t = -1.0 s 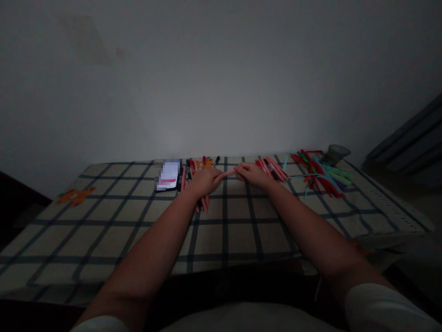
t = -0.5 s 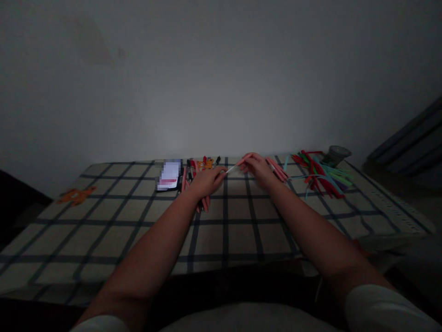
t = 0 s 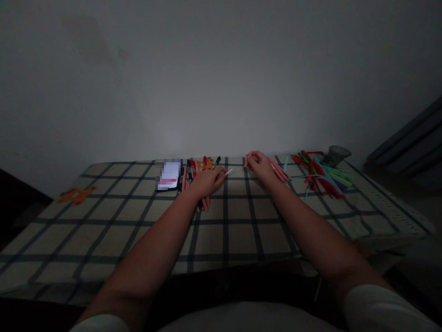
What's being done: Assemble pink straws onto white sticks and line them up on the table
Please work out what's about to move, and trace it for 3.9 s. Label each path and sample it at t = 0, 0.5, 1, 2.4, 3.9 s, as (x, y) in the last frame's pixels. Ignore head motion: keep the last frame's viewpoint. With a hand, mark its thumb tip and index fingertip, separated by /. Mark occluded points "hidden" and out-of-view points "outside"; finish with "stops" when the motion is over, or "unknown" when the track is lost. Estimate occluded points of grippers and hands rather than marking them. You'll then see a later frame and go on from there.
thin white pen refill: (229, 172) (230, 172) (231, 172) (232, 171) (241, 169)
right hand: (246, 158)/(245, 160) (240, 169)/(245, 168) (238, 165)/(237, 169) (244, 164)/(247, 166) (238, 174)/(237, 175)

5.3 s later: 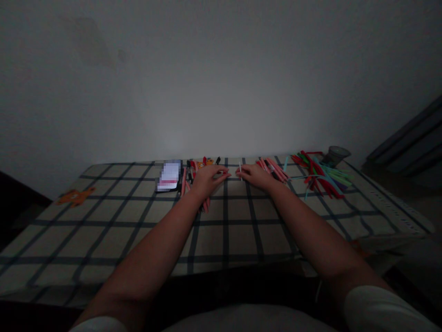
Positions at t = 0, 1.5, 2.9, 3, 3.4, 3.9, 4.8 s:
pink pen barrel: (226, 174) (229, 182) (228, 180) (227, 180) (219, 185) (219, 189) (218, 191)
thin white pen refill: (241, 170) (238, 166) (237, 169) (236, 169) (229, 164) (232, 168) (233, 170)
left hand: (230, 175)/(228, 171) (238, 186)/(234, 182) (235, 178)/(237, 175) (234, 177)/(237, 174) (228, 171)/(229, 171) (231, 175)/(230, 177) (233, 177)/(230, 179)
right hand: (238, 174)/(241, 177) (236, 165)/(234, 161) (237, 164)/(234, 170) (237, 165)/(234, 171) (245, 163)/(243, 166) (244, 172)/(244, 172) (243, 173)/(244, 175)

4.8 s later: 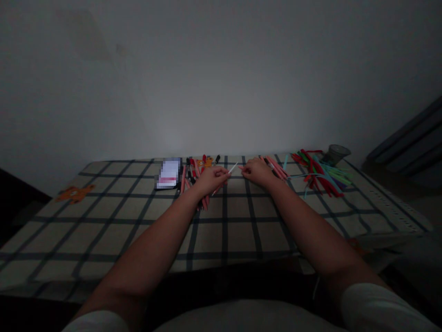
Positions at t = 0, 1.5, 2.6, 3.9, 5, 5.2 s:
pink pen front sleeve: (243, 169) (242, 163) (246, 156) (234, 166) stops
pink pen barrel: (218, 189) (219, 187) (218, 187) (219, 185) (224, 176) (225, 178)
right hand: (243, 171)/(243, 173) (238, 165)/(237, 163) (244, 158)/(244, 160) (234, 168)/(232, 165) (235, 164)/(233, 164) (236, 164)/(238, 168)

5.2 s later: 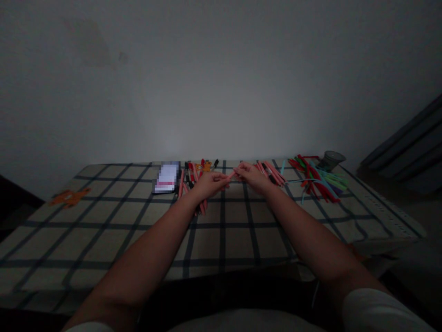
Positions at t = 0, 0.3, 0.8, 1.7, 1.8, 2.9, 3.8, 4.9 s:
pink pen front sleeve: (233, 173) (232, 172) (232, 172) (231, 175) (231, 175) (232, 173) (219, 179) (218, 180)
pink pen barrel: (224, 183) (223, 183) (224, 183) (220, 188) (222, 187) (222, 189) (210, 171) (201, 169)
left hand: (231, 179)/(231, 181) (231, 179)/(231, 181) (231, 177)/(232, 181) (227, 174)/(230, 184) (229, 176)/(231, 184) (231, 179)/(232, 181) (206, 160)/(209, 161) (188, 154)/(195, 167)
right hand: (234, 169)/(236, 172) (236, 168)/(237, 169) (237, 167)/(236, 167) (235, 168)/(237, 169) (237, 166)/(236, 167) (234, 168)/(230, 168) (228, 176)/(226, 177) (227, 181)/(223, 182)

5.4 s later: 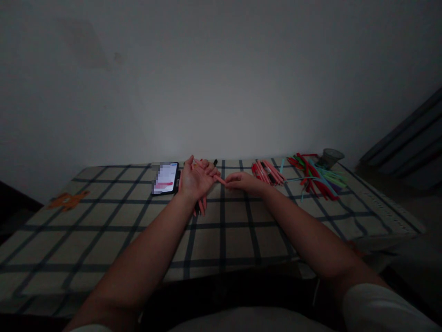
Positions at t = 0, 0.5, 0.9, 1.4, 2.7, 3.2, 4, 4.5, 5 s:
pink pen front sleeve: (220, 181) (243, 184) (239, 181) (234, 179) hidden hidden hidden hidden hidden
pink pen barrel: (204, 168) (238, 168) (232, 173) (225, 180) hidden hidden hidden hidden hidden
pen with black grip: (215, 163) (215, 163) (215, 163) (215, 163) (223, 168) (237, 165) (232, 173) (232, 168) (232, 172)
left hand: (193, 155)/(201, 167) (233, 181)/(236, 173) (233, 184)/(235, 178) (228, 177)/(230, 174) (213, 173)/(212, 170) (226, 174)/(226, 167) (230, 179)/(225, 189) (229, 175)/(230, 184) (229, 177)/(232, 184)
right hand: (226, 187)/(223, 186) (241, 161)/(243, 165) (230, 174)/(231, 174) (230, 179)/(233, 181) (243, 165)/(240, 165) (228, 170)/(227, 172) (232, 165)/(229, 171) (235, 163)/(233, 167) (234, 165)/(235, 169)

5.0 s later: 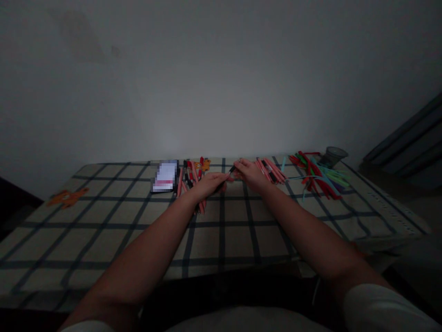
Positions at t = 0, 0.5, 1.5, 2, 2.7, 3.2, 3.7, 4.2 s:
pen with black grip: (232, 170) (230, 169) (231, 167) (232, 168) (232, 169) (232, 168) (236, 164) (248, 157)
left hand: (229, 175)/(232, 183) (227, 172)/(227, 180) (229, 175)/(227, 174) (228, 175)/(227, 178) (227, 173)/(228, 178) (227, 172)/(226, 180) (227, 174)/(229, 175) (226, 174)/(229, 175)
right hand: (234, 163)/(235, 167) (233, 165)/(230, 162) (235, 165)/(232, 161) (235, 161)/(235, 166) (235, 161)/(234, 166) (233, 165)/(231, 166) (238, 159)/(234, 157) (250, 151)/(245, 149)

